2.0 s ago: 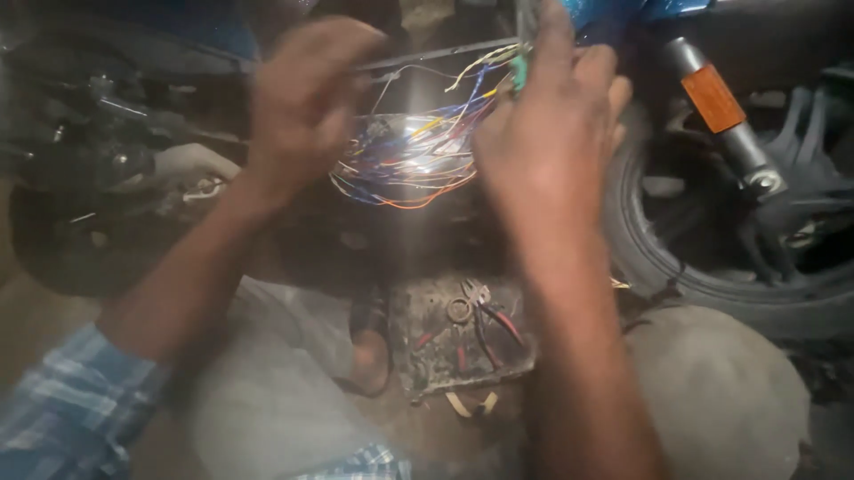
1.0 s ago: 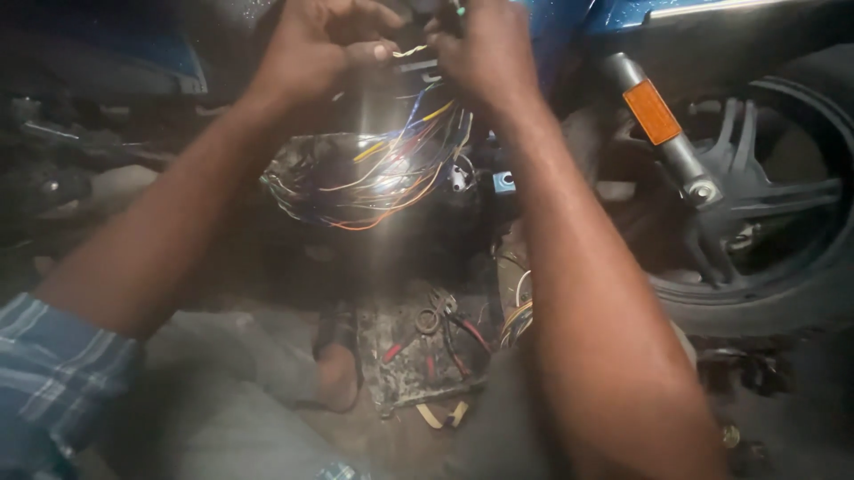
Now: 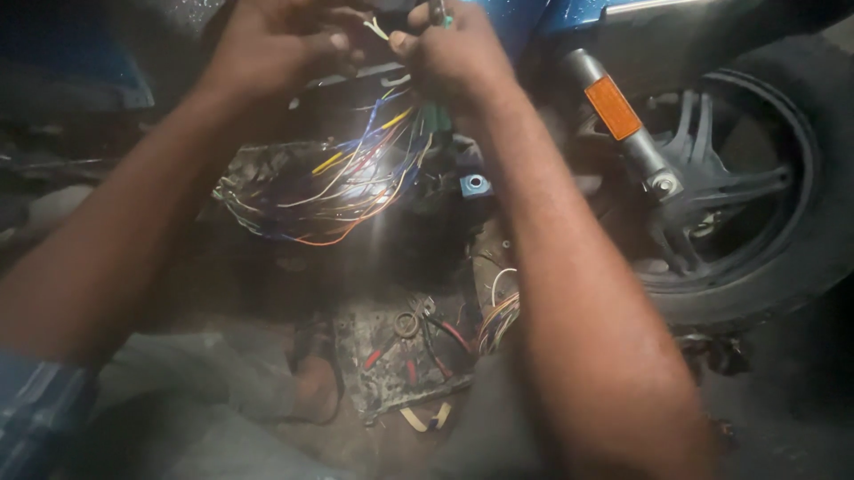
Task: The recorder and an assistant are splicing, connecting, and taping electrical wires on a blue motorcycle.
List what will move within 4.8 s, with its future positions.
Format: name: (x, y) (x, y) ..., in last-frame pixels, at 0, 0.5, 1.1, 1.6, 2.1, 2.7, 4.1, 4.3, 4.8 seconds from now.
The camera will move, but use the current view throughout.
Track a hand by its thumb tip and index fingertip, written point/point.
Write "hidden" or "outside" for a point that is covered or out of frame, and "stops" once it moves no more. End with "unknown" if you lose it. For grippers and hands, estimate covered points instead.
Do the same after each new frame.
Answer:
green-handled wire stripper: (444, 27) (429, 35) (444, 24) (438, 32) (458, 24) (455, 115) (493, 60) (493, 67) (467, 93)
twisted pale wire pair: (380, 32) (379, 61) (377, 44) (392, 29) (392, 34) (411, 38) (445, 24) (439, 26) (439, 36)
left hand: (350, 43)/(363, 15) (362, 55)/(369, 45) (379, 24)/(376, 37) (384, 31)/(388, 20) (384, 30)/(395, 18) (400, 29)/(420, 31) (417, 34)/(421, 30) (419, 31)/(421, 27) (425, 42)/(431, 46)
right hand: (394, 36)/(411, 25) (392, 55)/(408, 34) (388, 44)/(402, 22) (397, 33)/(420, 8) (420, 40)/(420, 40) (430, 141)/(416, 141) (476, 124)/(472, 20) (479, 117)/(471, 16) (479, 114)/(480, 48)

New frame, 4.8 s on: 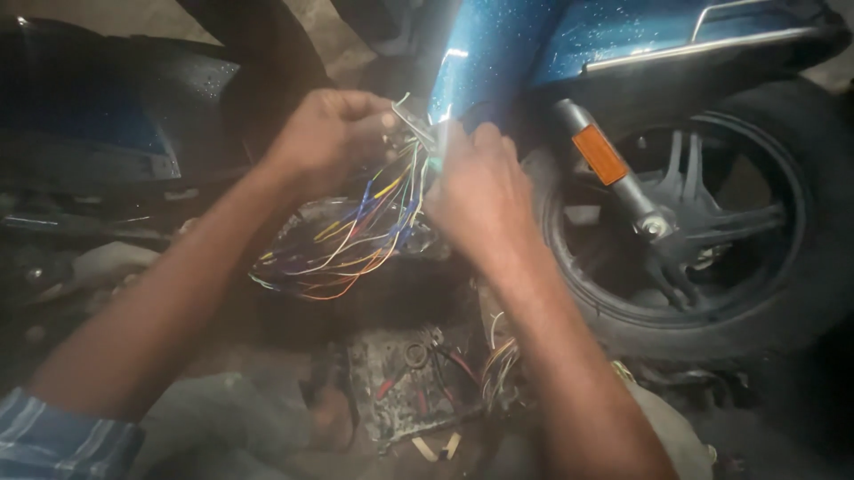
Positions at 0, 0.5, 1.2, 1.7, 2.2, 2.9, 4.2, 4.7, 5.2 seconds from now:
green-handled wire stripper: (432, 160) (449, 147) (462, 347) (466, 411) (426, 413) (338, 419) (369, 265) (369, 263) (368, 276)
short orange wire piece: hidden hidden hidden hidden hidden hidden (280, 292) (275, 299) (284, 241)
twisted pale wire pair: (403, 117) (410, 103) (364, 134) stops
left hand: (394, 118)/(401, 120) (424, 119)/(415, 123) (331, 150)/(338, 139) (202, 356)/(215, 335) (415, 349)/(413, 350) (329, 410)/(339, 401) (281, 240)/(290, 235) (281, 253)/(291, 244) (276, 248)/(289, 244)
right hand: (445, 177)/(441, 123) (430, 158)/(422, 146) (471, 269)/(467, 251) (417, 374)/(417, 366) (402, 358)/(401, 361) (319, 410)/(319, 387) (359, 310)/(348, 221) (354, 307)/(334, 222) (353, 310)/(348, 250)

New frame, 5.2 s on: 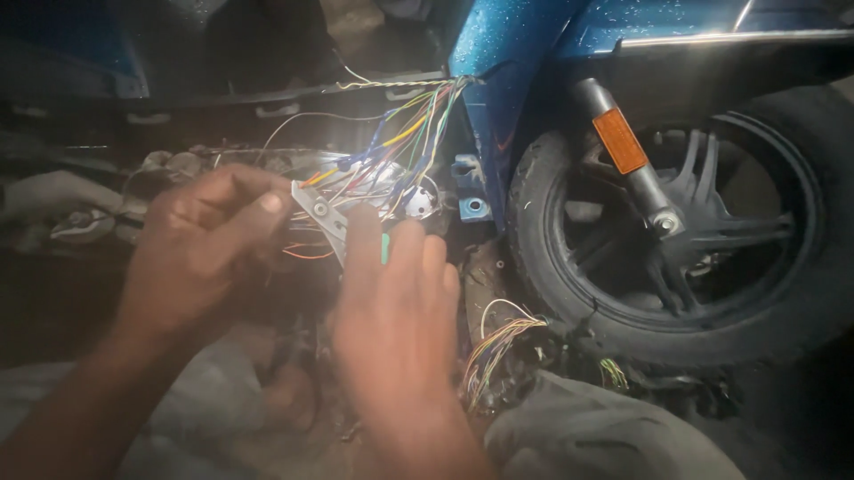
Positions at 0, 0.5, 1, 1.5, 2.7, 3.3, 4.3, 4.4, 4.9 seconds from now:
green-handled wire stripper: (379, 248) (349, 281) (303, 300) (383, 293) (431, 355) stops
short orange wire piece: (287, 195) (281, 199) (244, 227) hidden (160, 297) (155, 302) (175, 295) (174, 297) (160, 306)
twisted pale wire pair: (225, 198) (225, 198) (225, 198) (225, 198) (153, 210) (161, 213) (173, 215) stops
left hand: (277, 200)/(292, 199) (263, 205)/(286, 202) (224, 271)/(236, 267) (154, 299)/(182, 294) (128, 231)/(145, 218) (155, 228)/(168, 217) (173, 229)/(179, 219) (165, 232)/(172, 222) (164, 244)/(182, 231)
right hand: (358, 284)/(362, 214) (310, 283)/(304, 258) (316, 303)/(310, 276) (352, 279)/(357, 262) (133, 232)/(173, 231) (169, 221)/(176, 227) (190, 235)/(198, 254) (194, 225)/(200, 205) (202, 254)/(197, 240)

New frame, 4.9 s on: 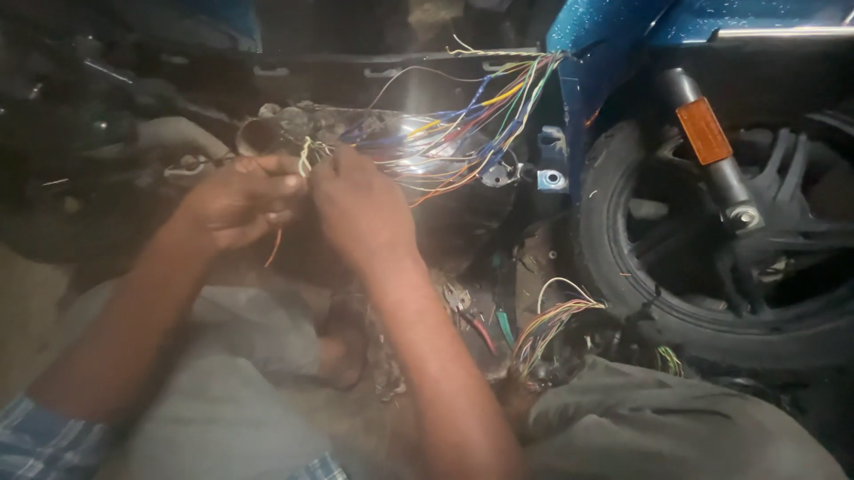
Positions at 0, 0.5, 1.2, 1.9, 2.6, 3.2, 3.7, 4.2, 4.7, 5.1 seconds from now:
twisted pale wire pair: (307, 156) (300, 156) (301, 159) (308, 150) (307, 160) (311, 163) (316, 165) (318, 168) (318, 178) (312, 175)
left hand: (290, 181)/(304, 172) (283, 179)/(297, 173) (279, 177)/(297, 167) (292, 186)/(306, 176) (301, 184)/(309, 175) (304, 187)/(311, 180) (309, 189)/(314, 180) (317, 189)/(322, 181) (321, 197)/(326, 192) (314, 202)/(318, 193)
right hand: (330, 190)/(328, 177) (305, 185)/(307, 174) (330, 194)/(323, 196) (320, 197)/(314, 172) (306, 189)/(321, 181) (311, 193)/(307, 203) (322, 186)/(324, 191) (327, 196)/(331, 194) (328, 214)/(332, 204) (315, 233)/(334, 212)

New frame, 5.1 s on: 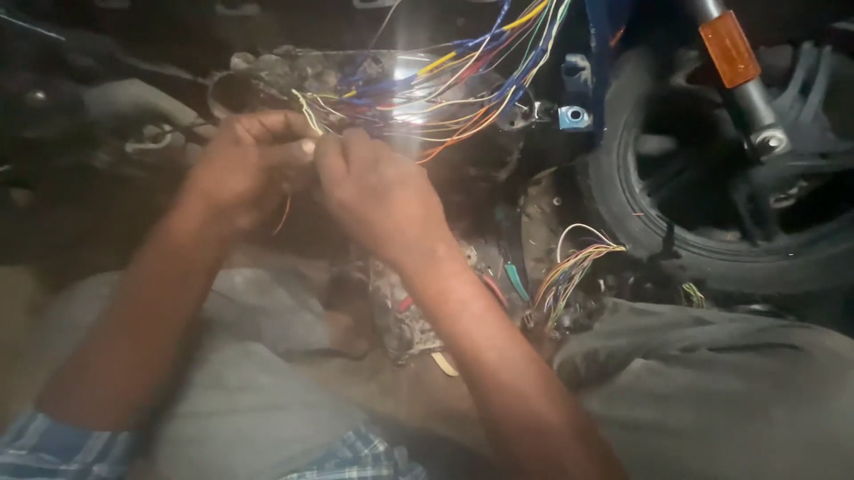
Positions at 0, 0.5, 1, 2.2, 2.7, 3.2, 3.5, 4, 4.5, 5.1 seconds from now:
roll of black electrical tape: (459, 267) (459, 267) (459, 267) (459, 267) (459, 267) (459, 267) (459, 267) (459, 267) (421, 261) (364, 253)
short orange wire piece: (287, 207) (290, 202) (286, 205) (291, 201) (289, 203) (289, 208) (290, 211) (290, 216) (324, 251) (300, 217)
twisted pale wire pair: (310, 113) (314, 111) (312, 118) (316, 110) (317, 108) (315, 110) (309, 110) (287, 116) (312, 142) (296, 133)
left hand: (313, 150)/(316, 139) (316, 145)/(321, 136) (312, 144)/(317, 138) (320, 142)/(326, 137) (316, 144)/(325, 142) (313, 141)/(327, 138) (298, 136)/(318, 141) (288, 158)/(295, 173) (326, 194)/(336, 199) (293, 194)/(303, 184)
right hand: (321, 182)/(341, 156) (335, 173)/(346, 138) (317, 158)/(337, 142) (328, 166)/(338, 151) (333, 167)/(342, 147) (332, 137)/(341, 131) (318, 164)/(331, 156) (472, 301)/(474, 296) (442, 284)/(452, 282) (385, 262)/(374, 255)

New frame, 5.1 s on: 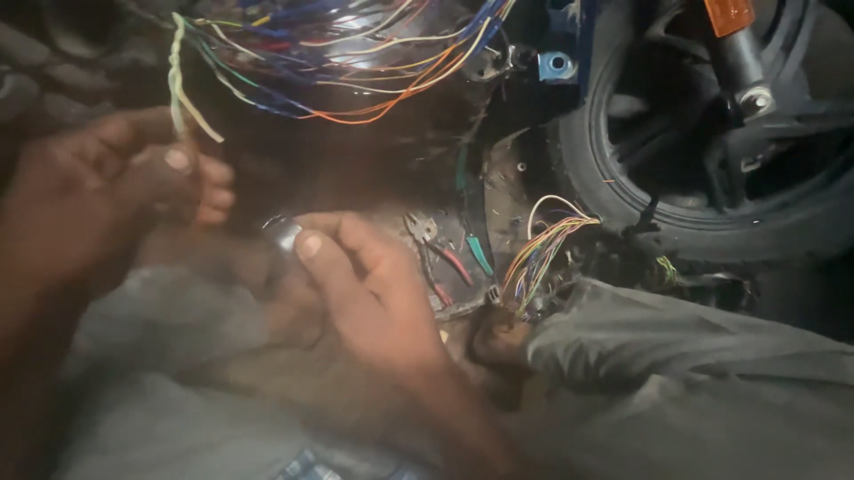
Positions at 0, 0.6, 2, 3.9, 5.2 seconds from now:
roll of black electrical tape: (282, 236) (281, 307) (304, 387) hidden (419, 288)
short orange wire piece: (198, 193) (305, 144) stops
twisted pale wire pair: (179, 83) (215, 62) stops
left hand: (184, 164)/(199, 150) (168, 257)/(153, 191) (217, 253)/(245, 264) outside (158, 201)/(226, 184)
right hand: (305, 247)/(295, 238) (312, 258)/(293, 269) (286, 415)/(302, 401) outside/(458, 471) (166, 256)/(178, 230)

